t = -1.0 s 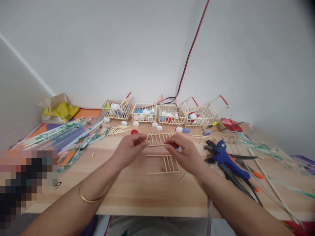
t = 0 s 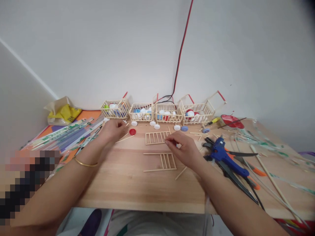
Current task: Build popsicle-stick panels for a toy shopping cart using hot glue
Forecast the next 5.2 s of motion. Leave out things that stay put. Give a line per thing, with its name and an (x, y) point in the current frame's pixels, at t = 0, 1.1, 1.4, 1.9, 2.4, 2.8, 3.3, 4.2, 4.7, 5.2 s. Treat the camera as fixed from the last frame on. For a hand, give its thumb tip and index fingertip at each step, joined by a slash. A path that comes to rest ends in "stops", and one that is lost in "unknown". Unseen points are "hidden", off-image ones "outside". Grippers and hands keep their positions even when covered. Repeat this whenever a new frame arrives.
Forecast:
partly built wooden stick ladder panel: (163, 162) (163, 162) (157, 162) (156, 162) (157, 162) (162, 163) (162, 163) (162, 163) (163, 162) (165, 159)
short wooden stick: (127, 125) (157, 148) (157, 160) (155, 160) (156, 157) (155, 152) (140, 135) (154, 148) (145, 139) hidden
left hand: (128, 129)/(125, 131) (157, 154)/(158, 145) (154, 171)/(157, 149) (154, 170)/(157, 152) (157, 170)/(156, 145) (159, 161)/(158, 153) (143, 141)/(140, 140) (159, 146)/(154, 147) (147, 142)/(148, 142) (156, 170)/(157, 149)
right hand: (169, 142)/(167, 144) (161, 158)/(163, 157) (161, 160)/(161, 160) (160, 161)/(160, 160) (160, 158)/(160, 156) (157, 156)/(157, 154) (207, 163)/(204, 160) (180, 159)/(178, 154) (167, 172)/(163, 154) (169, 168)/(166, 152)

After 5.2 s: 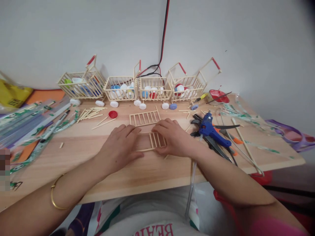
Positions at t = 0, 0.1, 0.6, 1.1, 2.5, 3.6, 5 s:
partly built wooden stick ladder panel: (152, 141) (152, 142) (152, 142) (151, 142) (151, 146) (143, 146) (154, 140)
short wooden stick: hidden hidden hidden hidden (140, 135) (145, 146) (159, 128)
left hand: (144, 153)/(143, 132) (143, 153)/(142, 134) (144, 152)/(144, 136) (145, 151)/(144, 129) (143, 132)/(144, 132) (138, 153)/(143, 131) (144, 151)/(141, 129)
right hand: (157, 150)/(154, 134) (157, 150)/(153, 134) (157, 152)/(152, 134) (151, 153)/(147, 135) (144, 140)/(143, 130) (147, 145)/(144, 148) (163, 132)/(167, 131)

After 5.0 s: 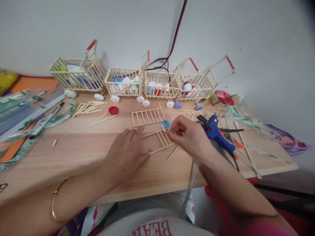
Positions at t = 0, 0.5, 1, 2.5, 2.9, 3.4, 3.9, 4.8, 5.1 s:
short wooden stick: (164, 128) (169, 124) (153, 142) (155, 142) (156, 141) (157, 144) stops
left hand: (146, 153)/(145, 129) (146, 153)/(144, 130) (148, 155)/(145, 132) (147, 155)/(147, 134) (147, 155)/(147, 135) stops
right hand: (169, 133)/(173, 133) (173, 129)/(177, 129) (159, 145)/(160, 145) (158, 146)/(162, 149) (160, 145)/(163, 149) (167, 135)/(168, 139) (163, 153)/(156, 136) (163, 153)/(154, 136) (163, 155)/(155, 139)

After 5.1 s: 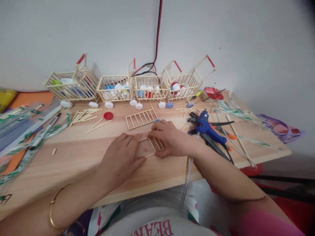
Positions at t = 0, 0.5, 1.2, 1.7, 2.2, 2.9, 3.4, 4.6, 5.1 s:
partly built wooden stick ladder panel: (153, 146) (154, 148) (154, 146) (152, 151) (160, 154) (154, 136) (141, 129) (141, 132) (136, 133)
short wooden stick: (152, 146) (152, 148) (152, 144) (160, 132) (168, 118) (170, 134) (173, 139) (167, 145) (162, 142)
blue hot glue gun: (207, 127) (207, 127) (207, 127) (207, 127) (207, 127) (207, 127) (207, 127) (209, 129) (210, 135)
long wooden stick: (176, 139) (176, 139) (176, 139) (176, 139) (176, 139) (176, 139) (190, 152) (199, 175) (199, 175)
left hand: (143, 156)/(141, 138) (142, 149)/(141, 139) (142, 141)/(142, 141) (143, 146)/(141, 150) (143, 150)/(143, 152) (139, 143)/(144, 137) (120, 137)/(125, 131) (135, 145)/(133, 143) (131, 140)/(132, 137)
right hand: (158, 154)/(149, 139) (160, 156)/(149, 144) (157, 150)/(158, 148) (157, 153)/(158, 154) (171, 123)/(169, 118) (174, 136)/(174, 138) (175, 142)/(172, 137) (206, 135)/(204, 126) (167, 133)/(169, 135)

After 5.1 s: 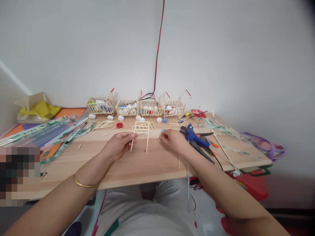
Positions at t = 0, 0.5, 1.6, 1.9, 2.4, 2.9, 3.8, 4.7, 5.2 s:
partly built wooden stick ladder panel: (141, 132) (145, 139) (145, 136) (146, 132) stops
short wooden stick: (158, 138) (162, 137) (163, 154) stops
blue hot glue gun: (193, 136) (193, 136) (194, 131) (200, 126) (183, 136) (162, 147) (162, 146) (161, 146) (183, 135)
left hand: (138, 135)/(138, 136) (142, 141)/(141, 142) (143, 141)/(142, 143) (141, 138)/(142, 137) (143, 140)/(145, 143) (143, 140)/(140, 141) stops
right hand: (163, 137)/(165, 139) (167, 140)/(166, 141) (196, 138)/(197, 130) (193, 134)/(191, 132) unknown

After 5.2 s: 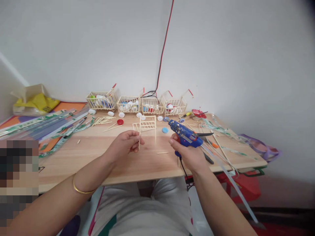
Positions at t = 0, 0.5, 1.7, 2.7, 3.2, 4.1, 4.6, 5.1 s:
partly built wooden stick ladder panel: (148, 128) (157, 132) (156, 125) (159, 126) (158, 125) (150, 126) stops
short wooden stick: (162, 153) (162, 153) (162, 153) (162, 153) (162, 153) (162, 153) (162, 152) (158, 130)
blue hot glue gun: (185, 134) (190, 120) (192, 147) (186, 153) (185, 152) (199, 130) stops
left hand: (143, 137)/(139, 138) (147, 139)/(145, 139) (154, 146)/(151, 146) (157, 148)/(154, 148) (157, 147)/(154, 148) (147, 143)/(144, 143) (150, 144)/(147, 146) (151, 142)/(149, 144)
right hand: (170, 140)/(171, 140) (176, 123)/(174, 124) (179, 149)/(184, 150) (175, 155)/(186, 160) (173, 154)/(184, 160) (201, 136)/(200, 129) (167, 151)/(164, 152) (161, 133)/(161, 134)

